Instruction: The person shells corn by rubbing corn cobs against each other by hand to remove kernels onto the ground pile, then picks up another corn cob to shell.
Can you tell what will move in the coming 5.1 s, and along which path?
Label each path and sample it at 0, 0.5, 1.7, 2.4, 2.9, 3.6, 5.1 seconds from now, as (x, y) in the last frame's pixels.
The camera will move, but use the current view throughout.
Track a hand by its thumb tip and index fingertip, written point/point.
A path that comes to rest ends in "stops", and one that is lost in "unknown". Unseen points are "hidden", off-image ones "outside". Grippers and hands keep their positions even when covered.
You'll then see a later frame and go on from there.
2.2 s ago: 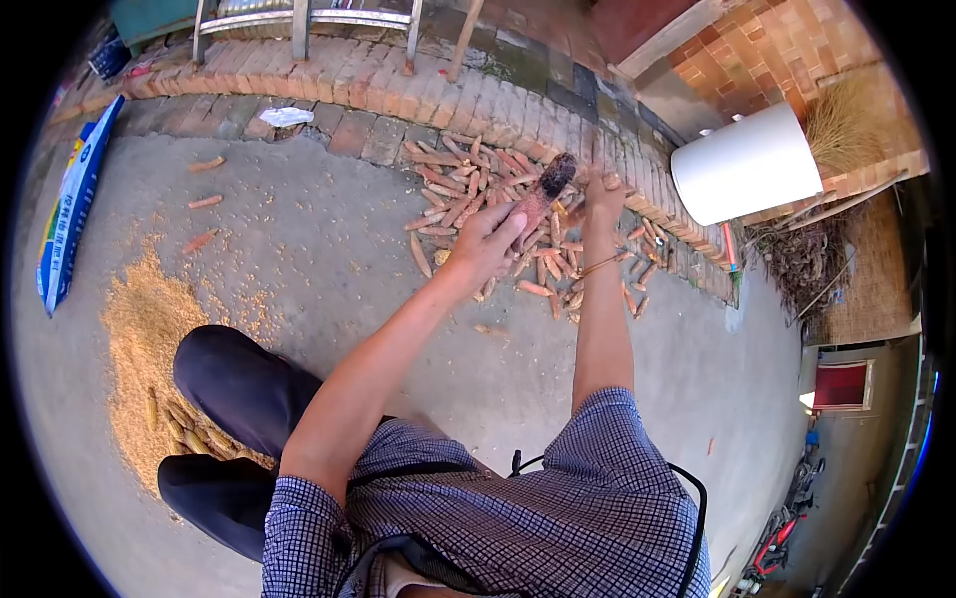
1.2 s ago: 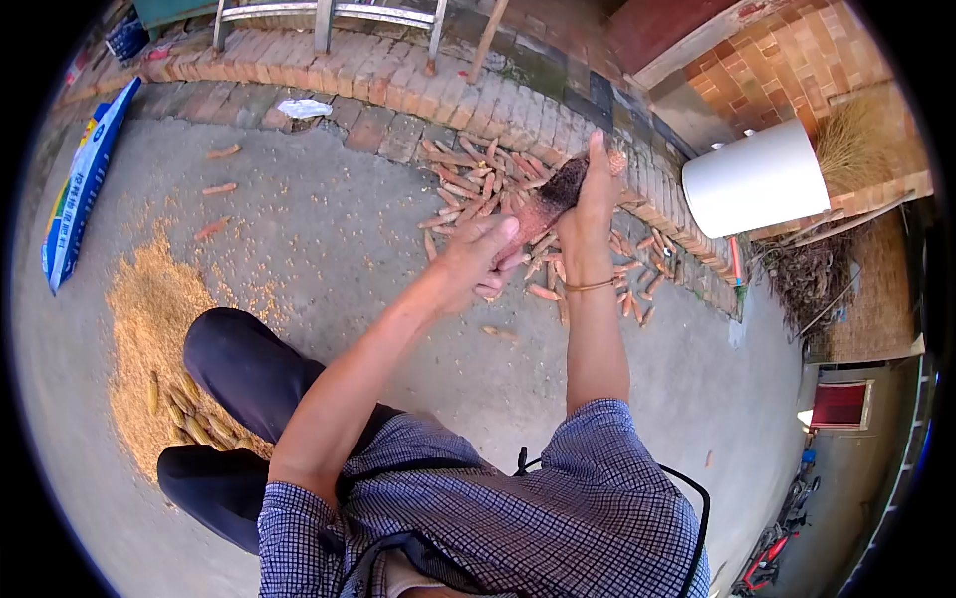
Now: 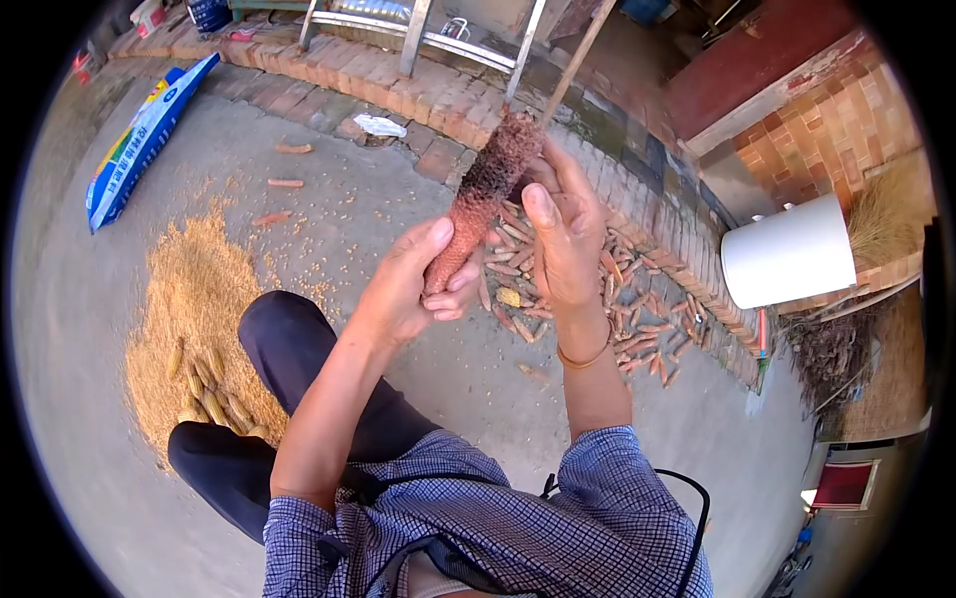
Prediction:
bare red corn cob with a dark end: (481, 200) (446, 202) (339, 222) (261, 248) (225, 219) (162, 312) (156, 310)
left hand: (437, 214)/(491, 241) (422, 255)/(428, 237) (321, 284)/(307, 248) (262, 327)/(245, 294) (204, 345)/(204, 322) (256, 407)/(256, 410) (112, 373)/(111, 355)
right hand: (534, 181)/(533, 133) (460, 191)/(467, 129) (387, 169)/(358, 153) (282, 191)/(255, 179) (200, 207)/(214, 170) (143, 303)/(148, 298) (145, 312)/(152, 309)

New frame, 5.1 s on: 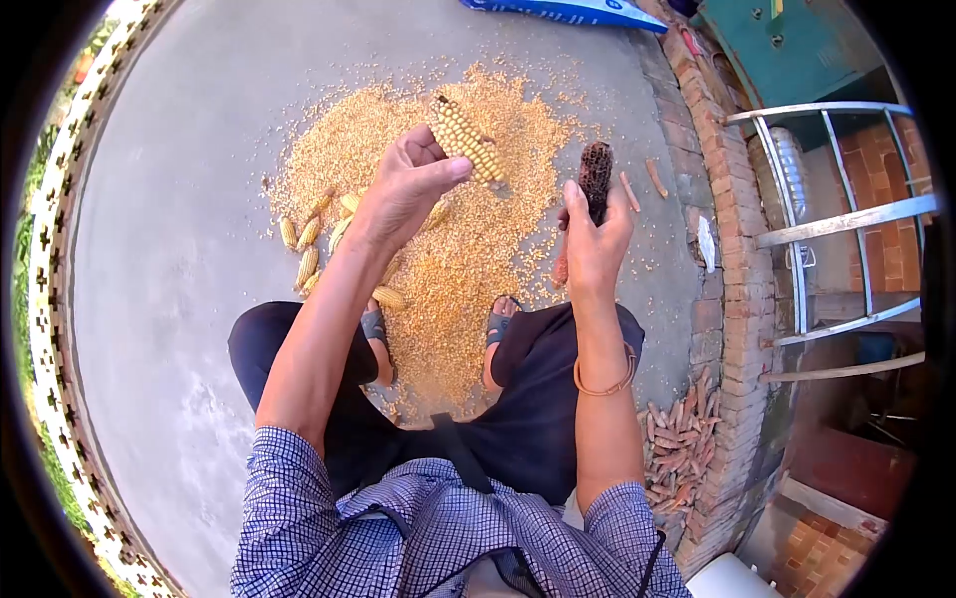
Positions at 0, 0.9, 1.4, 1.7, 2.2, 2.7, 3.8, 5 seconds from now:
bare red corn cob with a dark end: (584, 209) (487, 211) (493, 205) (503, 199) (508, 198) (515, 200) (484, 216) (478, 220)
yellow corn ear with a dark-spotted tip: (468, 142) (384, 182) (393, 186) (411, 194) (432, 212) (415, 216) (438, 228) (441, 231)
left hand: (471, 164)/(468, 134) (378, 217)/(386, 135) (385, 216)/(387, 146) (404, 235)/(397, 170) (441, 251)/(439, 216) (425, 231)/(447, 224) (463, 261)/(454, 224) (458, 256)/(445, 211)
right hand: (570, 188)/(577, 196) (456, 205)/(460, 178) (465, 192)/(468, 163) (481, 183)/(481, 156) (475, 182)/(478, 166) (486, 168)/(482, 147) (435, 191)/(447, 180) (424, 203)/(448, 173)

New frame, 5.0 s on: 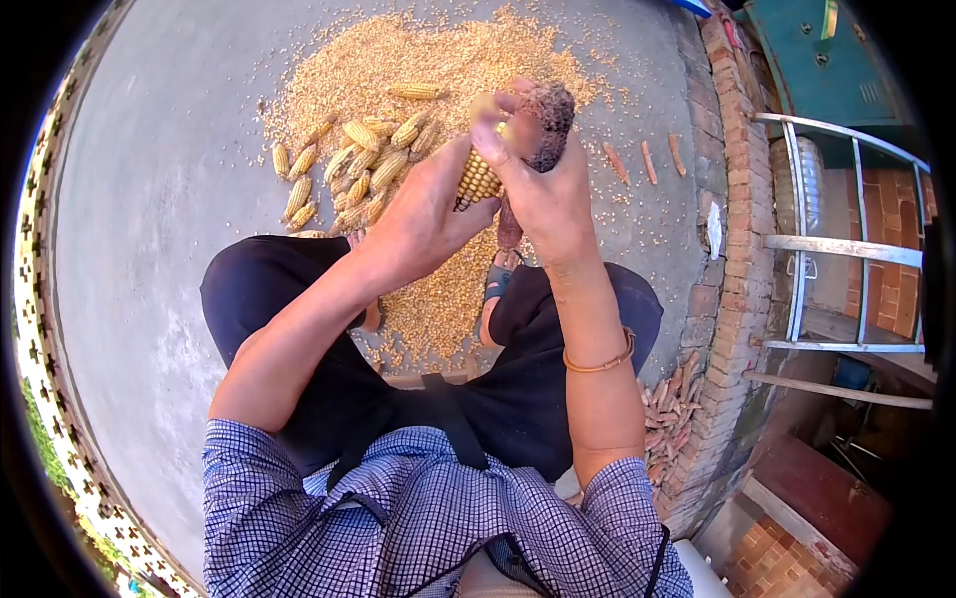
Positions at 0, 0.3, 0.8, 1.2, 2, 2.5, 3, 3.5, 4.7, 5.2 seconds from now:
bare red corn cob with a dark end: (535, 161) (551, 140) (566, 161) (554, 162) (552, 159) (543, 134) (524, 148) (538, 136) (524, 155) (546, 149)
yellow corn ear with a dark-spotted tip: (484, 167) (487, 170) (486, 172) (490, 171) (480, 169) (483, 173) (478, 161) (472, 147) (482, 138) (496, 155)
left hand: (498, 201)/(488, 146) (504, 212)/(496, 151) (468, 143)/(500, 154) (482, 160)/(496, 152) (467, 144)/(494, 170) (476, 137)/(494, 147) (485, 134)/(487, 125) (461, 111)/(494, 144) (459, 112)/(470, 106) (491, 137)/(496, 117)
right hand: (476, 130)/(502, 101) (509, 106)/(513, 118) (534, 108)/(518, 106) (512, 116)/(514, 113) (523, 105)/(517, 100) (505, 96)/(515, 97) (489, 99)/(500, 96) (504, 86)/(503, 96) (504, 88)/(486, 95) (518, 89)/(508, 112)

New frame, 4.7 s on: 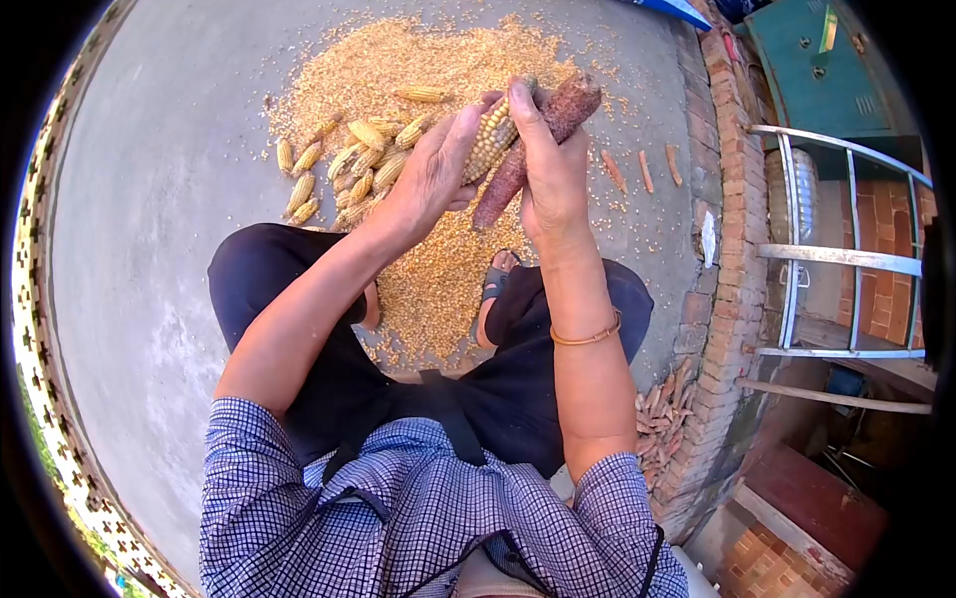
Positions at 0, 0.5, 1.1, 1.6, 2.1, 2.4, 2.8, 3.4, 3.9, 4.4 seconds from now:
bare red corn cob with a dark end: (535, 151) (554, 147) (528, 146) (503, 144) (557, 152) (555, 153) (513, 164) (569, 162) (570, 168) (582, 164)
yellow corn ear with a dark-spotted tip: (494, 135) (507, 151) (469, 125) (479, 109) (484, 120) (478, 125) (469, 133) (503, 156) stops
left hand: (475, 109)/(482, 106) (504, 134)/(506, 117) (445, 100)/(489, 132) (453, 97)/(490, 128) (448, 93)/(503, 133) (447, 95)/(504, 140) (456, 106)/(484, 133) (492, 123)/(515, 160) (523, 181)/(525, 161) (497, 131)/(522, 171)
right hand: (519, 88)/(501, 95) (530, 91)/(520, 112) (498, 84)/(491, 84) (449, 121)/(533, 70) (538, 86)/(523, 85) (526, 98)/(520, 84) (436, 159)/(499, 68) (541, 106)/(531, 97) (520, 129)/(534, 124) (539, 118)/(538, 115)

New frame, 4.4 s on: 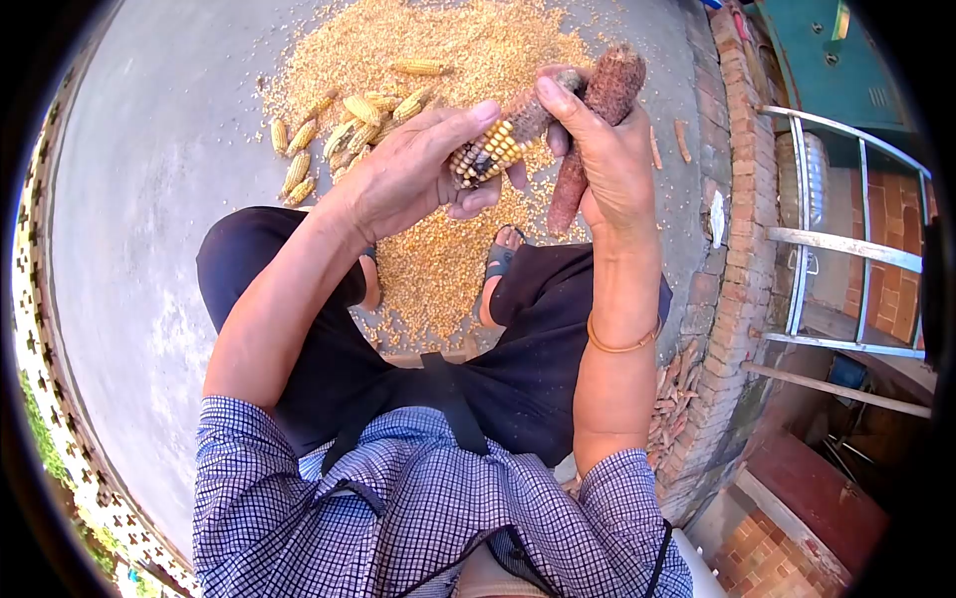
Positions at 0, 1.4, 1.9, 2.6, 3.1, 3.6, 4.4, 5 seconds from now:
yellow corn ear with a dark-spotted tip: (508, 135) (507, 145) (508, 151) (492, 123) (501, 113) (497, 103) (504, 132) (503, 137)
left hand: (496, 99)/(526, 145) (495, 95)/(528, 145) (500, 116)/(525, 154) (470, 86)/(521, 135) (521, 141)/(516, 144) (502, 120)/(522, 122) (467, 71)/(525, 124) (490, 94)/(530, 140)
right hand: (544, 85)/(543, 82) (527, 91)/(537, 94) (519, 90)/(536, 104) (535, 77)/(536, 93) (545, 72)/(542, 89) (562, 70)/(547, 76) (561, 78)/(539, 75) (551, 79)/(533, 74)

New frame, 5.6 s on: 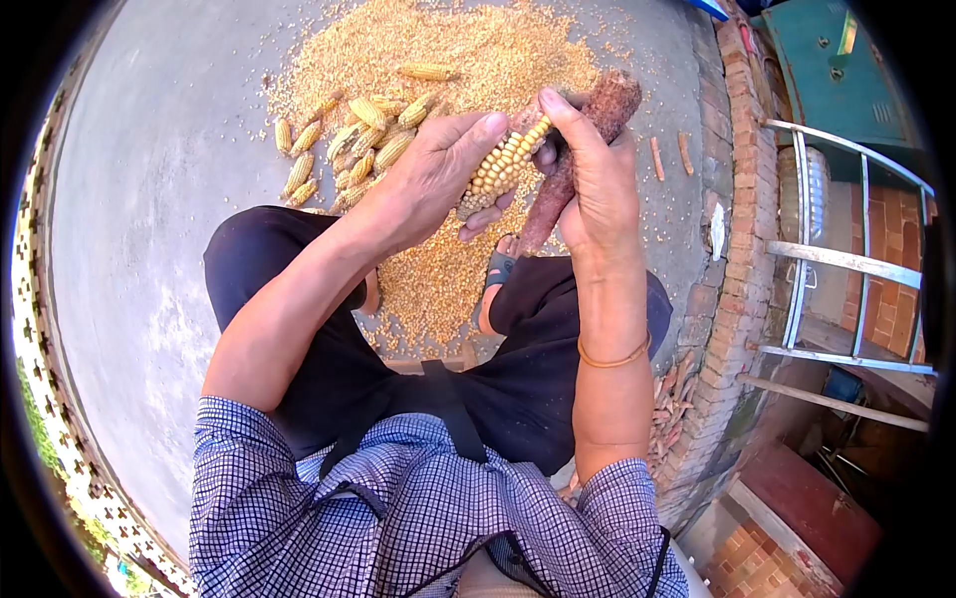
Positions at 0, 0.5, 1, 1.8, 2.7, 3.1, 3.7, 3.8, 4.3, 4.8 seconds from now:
bare red corn cob with a dark end: (577, 161) (581, 162) (583, 163) (584, 161) (578, 162) (603, 162) stops
yellow corn ear with a dark-spotted tip: (506, 152) (515, 161) (509, 170) (505, 176) (496, 177) (516, 158) (520, 150) (522, 153) (516, 158) (516, 160)
left hand: (507, 109)/(532, 157) (529, 117)/(543, 164) (532, 119)/(542, 157) (527, 105)/(544, 155) (510, 106)/(528, 147) (509, 97)/(547, 135) (519, 175)/(543, 120) (529, 176)/(548, 121) (521, 135)/(550, 135) (529, 149)/(549, 160)
right hand: (549, 94)/(547, 98) (549, 99)/(547, 104) (547, 97)/(549, 111) (539, 102)/(539, 119) (534, 104)/(540, 121) (589, 95)/(570, 111) (573, 102)/(559, 84) (572, 95)/(559, 87) (569, 98)/(558, 99) (570, 99)/(560, 106)

